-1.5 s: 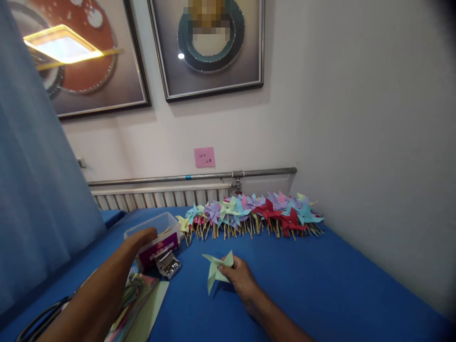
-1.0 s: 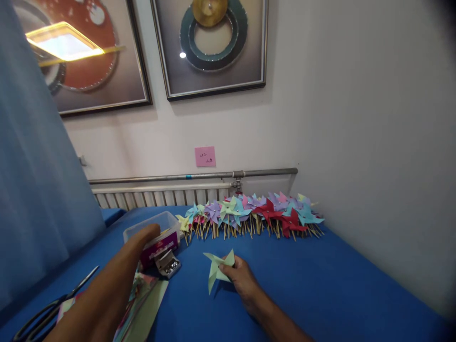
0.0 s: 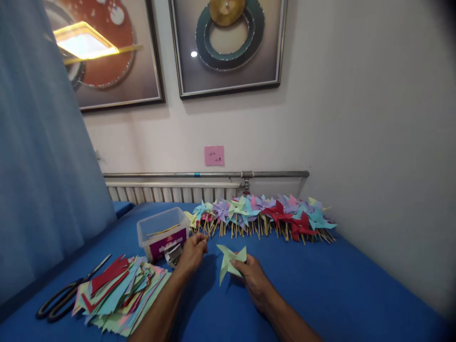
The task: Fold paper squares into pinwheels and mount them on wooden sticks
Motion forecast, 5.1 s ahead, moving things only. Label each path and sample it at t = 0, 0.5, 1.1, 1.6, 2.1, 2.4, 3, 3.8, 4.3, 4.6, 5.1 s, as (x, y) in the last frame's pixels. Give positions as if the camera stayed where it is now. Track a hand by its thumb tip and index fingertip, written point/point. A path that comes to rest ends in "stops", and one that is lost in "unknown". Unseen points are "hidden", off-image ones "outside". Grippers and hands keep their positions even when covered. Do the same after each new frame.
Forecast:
thin wooden stick: (204, 240) (211, 248) (219, 254) hidden hidden hidden hidden hidden hidden hidden hidden
left hand: (207, 240)/(208, 242) (214, 244)/(213, 246) (222, 257)/(222, 255) (224, 265)/(224, 268) stops

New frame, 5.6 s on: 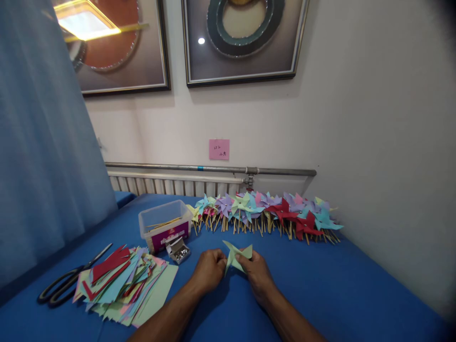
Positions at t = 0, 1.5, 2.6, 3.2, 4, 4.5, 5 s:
light green paper pinwheel: (236, 256) (236, 255) (235, 231) (231, 227) stops
left hand: (224, 260)/(227, 266) (224, 261)/(227, 266) (222, 257)/(220, 261) stops
right hand: (235, 252)/(236, 250) (236, 251)/(238, 251) (248, 238)/(247, 237) (230, 257)/(225, 248) (234, 252)/(231, 244) (250, 241)/(251, 229) (234, 255)/(230, 243)

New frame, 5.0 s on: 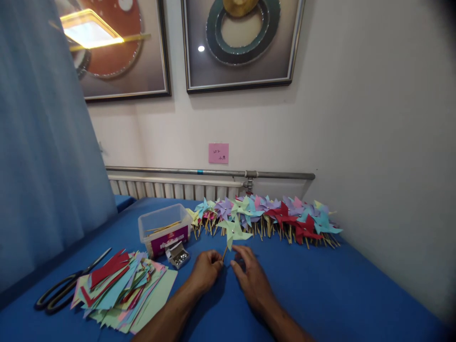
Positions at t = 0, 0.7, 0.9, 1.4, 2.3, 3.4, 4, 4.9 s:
light green paper pinwheel: (234, 231) (232, 230) (233, 233) (233, 232) (230, 230) (237, 232) (270, 210) (265, 207)
thin wooden stick: (224, 254) (224, 250) (223, 253) (224, 252) (222, 250) (232, 254) (269, 226) (266, 223)
left hand: (223, 263)/(222, 264) (221, 262)/(221, 263) (221, 262)/(221, 264) (219, 262)/(221, 264) (220, 260)/(219, 262) (231, 267)/(228, 267) (231, 272)/(231, 274) (230, 273)/(232, 276)
right hand: (233, 260)/(229, 247) (241, 254)/(238, 241) (233, 261)/(229, 246) (244, 250)/(243, 239) (235, 260)/(231, 250) (231, 260)/(231, 268) (267, 230)/(265, 234) (266, 228)/(265, 232)

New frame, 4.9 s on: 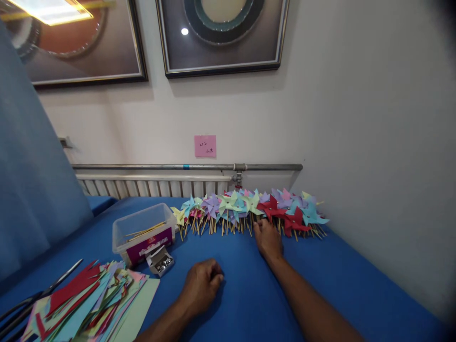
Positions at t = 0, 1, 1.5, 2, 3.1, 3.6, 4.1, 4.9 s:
red paper square: (73, 288) (73, 288) (73, 288) (73, 288) (81, 285) (73, 287) (79, 275) (90, 252)
left hand: (218, 276)/(220, 279) (208, 268)/(209, 272) (212, 272)/(211, 274) (205, 283)/(207, 285) (74, 296)/(83, 296) (75, 301)/(72, 316) unknown
right hand: (255, 224)/(254, 227) (217, 289)/(220, 301) (221, 281)/(224, 296) (227, 278)/(235, 300) (224, 285)/(236, 307) (224, 284)/(236, 304) (224, 285)/(236, 305) (224, 278)/(233, 300)

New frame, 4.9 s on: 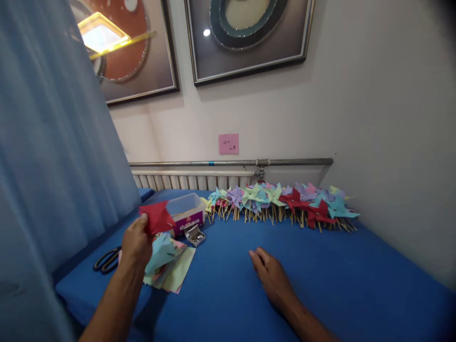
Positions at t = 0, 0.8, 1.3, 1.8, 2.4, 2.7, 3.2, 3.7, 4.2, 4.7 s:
red paper square: (157, 218) (255, 241) (246, 237) (250, 242) (255, 239) (254, 240) (253, 241) stops
left hand: (150, 213)/(155, 217) (249, 230)/(248, 236) (242, 227)/(240, 232) (245, 230)/(242, 237) (250, 234)/(244, 236) (251, 236)/(244, 238) (252, 237)/(245, 239) (253, 238)/(245, 240) (250, 235)/(243, 238) (249, 235)/(242, 236)
right hand: (249, 249)/(257, 265) (258, 235)/(255, 237) (262, 246)/(259, 224) (262, 244)/(253, 240) (258, 237)/(252, 239) stops

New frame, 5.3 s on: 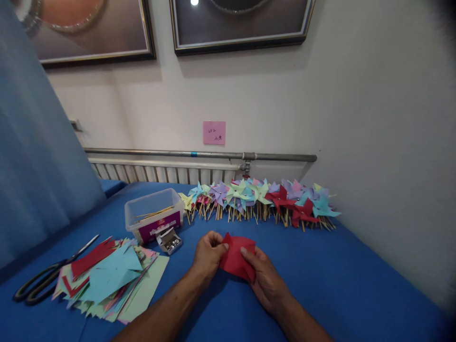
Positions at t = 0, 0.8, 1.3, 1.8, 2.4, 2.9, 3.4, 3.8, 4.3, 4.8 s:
left hand: (232, 244)/(222, 244) (230, 243)/(223, 245) (226, 246)/(233, 250) (231, 250)/(232, 255) (236, 252)/(229, 253) (235, 254)/(225, 254) (233, 252)/(225, 253) (234, 251)/(226, 254) (235, 249)/(227, 253) (231, 251)/(228, 252)
right hand: (241, 245)/(236, 243) (240, 245)/(234, 247) (240, 246)/(235, 246) (240, 248)/(237, 247) (236, 250)/(235, 248) (235, 251)/(235, 247) (236, 251)/(233, 245) (234, 252)/(234, 244) (235, 251)/(235, 246) (243, 245)/(233, 244)

